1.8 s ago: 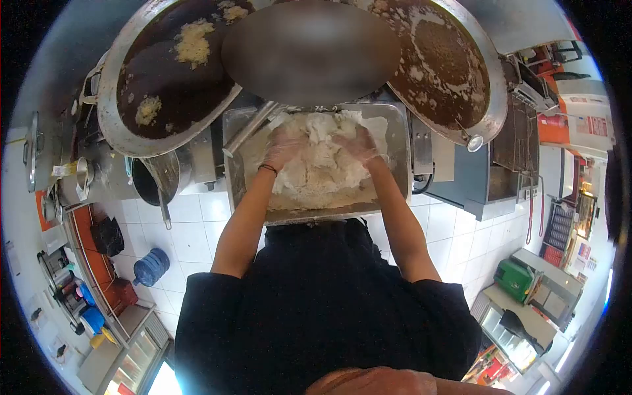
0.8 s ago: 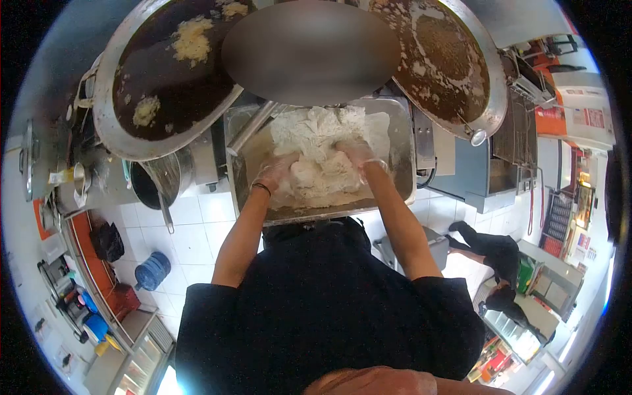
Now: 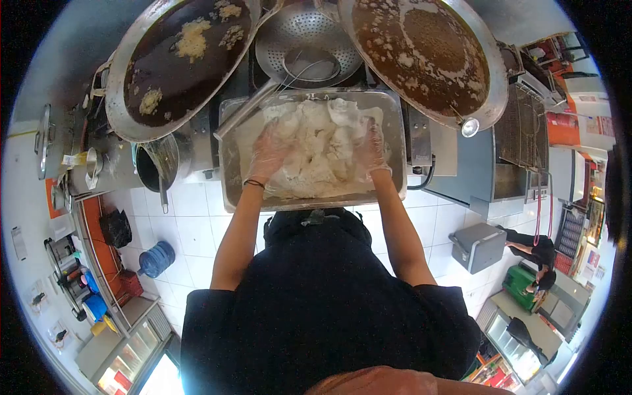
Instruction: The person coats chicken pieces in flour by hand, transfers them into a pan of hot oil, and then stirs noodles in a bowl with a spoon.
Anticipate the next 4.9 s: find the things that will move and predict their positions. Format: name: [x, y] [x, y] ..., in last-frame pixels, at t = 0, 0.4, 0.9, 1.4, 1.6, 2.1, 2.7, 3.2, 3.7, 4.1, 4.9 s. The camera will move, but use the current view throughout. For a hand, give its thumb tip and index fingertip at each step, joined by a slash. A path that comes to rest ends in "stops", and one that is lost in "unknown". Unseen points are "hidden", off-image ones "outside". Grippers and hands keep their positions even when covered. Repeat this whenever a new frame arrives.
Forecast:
heap of flour-coated chicken pieces: [318, 146] [311, 141] [316, 138] [314, 153] [309, 152] [313, 139] [320, 145] [328, 146] [325, 145] [318, 146] [331, 146]
left hand: [292, 143]/[277, 125] [282, 135]/[274, 123] [284, 140]/[281, 136] [305, 145]/[303, 135] [300, 146]/[297, 134] [313, 189]/[315, 169] [299, 164]/[301, 153] [313, 158]/[313, 153] [324, 157]/[327, 145] [312, 157]/[313, 149] [311, 167]/[314, 155]
right hand: [352, 134]/[365, 117] [341, 122]/[352, 104] [367, 140]/[368, 132] [335, 150]/[330, 134] [321, 145]/[317, 131] [356, 151]/[363, 142] [351, 161]/[354, 152] [325, 164]/[325, 161] [328, 154]/[326, 150] [324, 144]/[321, 138] [258, 123]/[256, 121]

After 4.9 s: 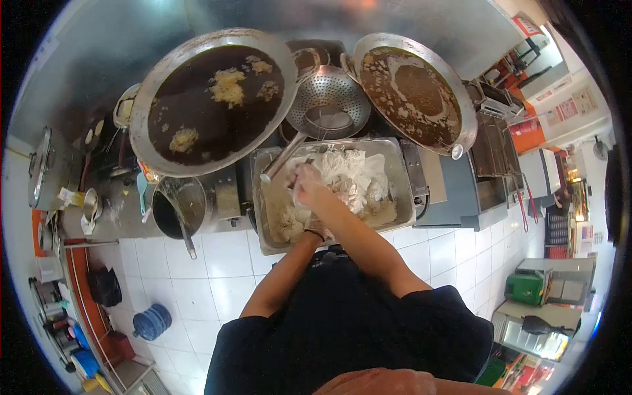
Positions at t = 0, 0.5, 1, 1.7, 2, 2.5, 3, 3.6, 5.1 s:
long-handled fine mesh skimmer: [331, 124] [348, 105] [422, 79] [469, 108] [437, 106] [396, 84] [388, 64] [404, 46] [338, 15]
left hand: [340, 205]/[341, 195] [348, 206]/[350, 197] [346, 204]/[347, 196] [348, 206]/[347, 199] [346, 208]/[346, 199] [345, 209]/[344, 202] [342, 211]/[343, 204] [333, 213]/[325, 204] [325, 210]/[318, 199]
right hand: [288, 171]/[285, 169] [402, 179]/[396, 183] [496, 140]/[494, 145] [505, 91]/[503, 87] [483, 111]/[478, 108] [442, 101]/[440, 102] [438, 94]/[435, 99] [451, 89]/[447, 93] [377, 54]/[378, 48]

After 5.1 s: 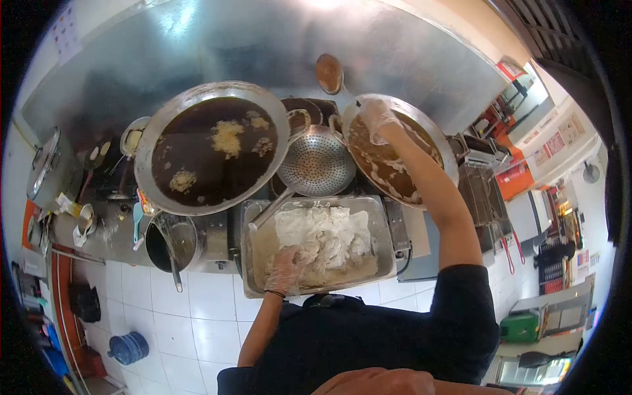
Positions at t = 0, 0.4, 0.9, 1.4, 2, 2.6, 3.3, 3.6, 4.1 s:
long-handled fine mesh skimmer: [332, 77] [300, 98] [315, 109] [377, 80] [449, 162] [399, 165] [383, 126] [400, 112] [416, 107]
left hand: [306, 261]/[301, 250] [305, 263]/[299, 253] [307, 263]/[301, 252] [308, 263]/[303, 253] [311, 264]/[304, 254] [320, 265]/[312, 255] [317, 270]/[311, 259] [313, 268]/[308, 257] [309, 263]/[304, 254]
right hand: [362, 116]/[364, 110] [343, 113]/[342, 109] [346, 120]/[349, 113] [436, 97]/[436, 95] [477, 157]/[477, 156] [431, 172]/[427, 170] [428, 157]/[425, 161] [439, 154]/[435, 156] [449, 154]/[446, 156]

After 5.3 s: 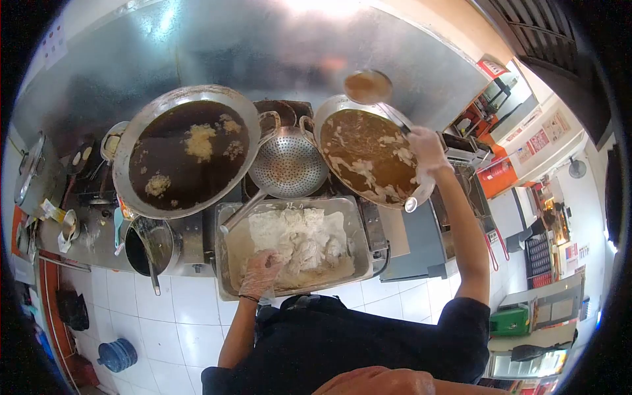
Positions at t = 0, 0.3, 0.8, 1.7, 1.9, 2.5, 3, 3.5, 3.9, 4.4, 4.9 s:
long-handled fine mesh skimmer: [371, 91] [291, 88] [280, 105] [385, 89] [439, 145] [397, 161] [357, 130] [357, 122] [367, 117] [381, 115] [395, 110]
left hand: [281, 265]/[275, 254] [281, 268]/[275, 257] [285, 269]/[277, 260] [290, 268]/[284, 258] [293, 265]/[287, 255] [298, 266]/[291, 256] [297, 267]/[289, 257] [292, 270]/[285, 261] [287, 268]/[281, 259] [284, 265]/[279, 257] [281, 267]/[277, 257]
right hand: [411, 147]/[411, 142] [341, 106]/[341, 104] [325, 105]/[325, 102] [433, 101]/[433, 100] [460, 133]/[461, 132] [425, 169]/[424, 167] [389, 161]/[390, 161] [396, 151]/[393, 152] [405, 154]/[403, 153] [418, 163]/[415, 158] [423, 158]/[424, 158]

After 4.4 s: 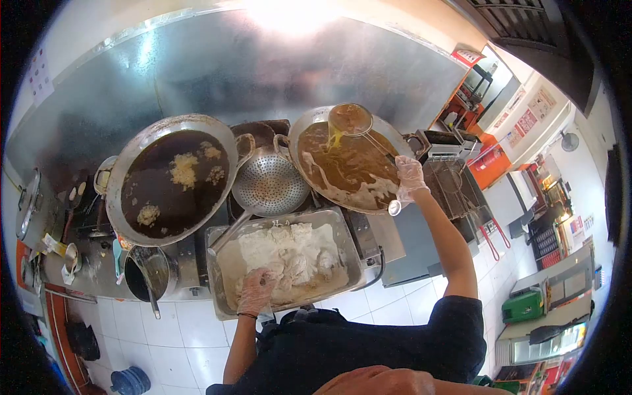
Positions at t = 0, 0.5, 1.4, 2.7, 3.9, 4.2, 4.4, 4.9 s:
long-handled fine mesh skimmer: [354, 122] [367, 116] [371, 102] [360, 90] [254, 113] [257, 117] [257, 124] [295, 76]
right hand: [398, 165]/[395, 160] [401, 159]/[403, 158] [407, 153]/[403, 154] [400, 133]/[398, 133] [301, 114]/[301, 113] [300, 111]/[301, 111] [295, 113]/[296, 113] [362, 86]/[365, 88]

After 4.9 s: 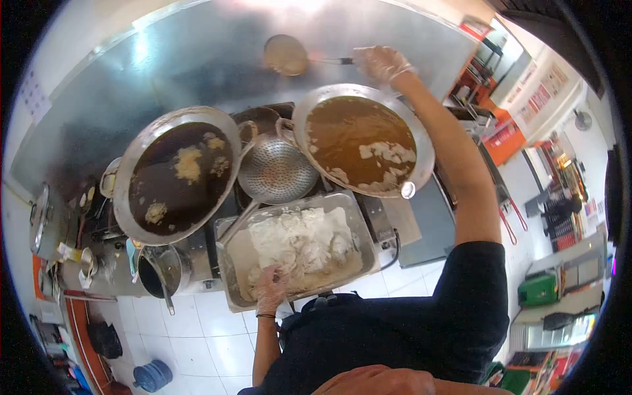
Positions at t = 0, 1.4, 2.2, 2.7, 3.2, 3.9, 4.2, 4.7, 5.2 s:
long-handled fine mesh skimmer: [291, 56] [368, 164] [337, 109] [358, 83] [374, 92] [363, 110] [330, 64] [254, 111] [263, 110]
right hand: [365, 61]/[368, 63] [419, 162]/[415, 164] [406, 137]/[402, 138] [418, 132]/[413, 134] [423, 136]/[422, 135] [419, 137]/[417, 139] [392, 99]/[392, 96] [299, 97]/[300, 96] [301, 89]/[304, 90]

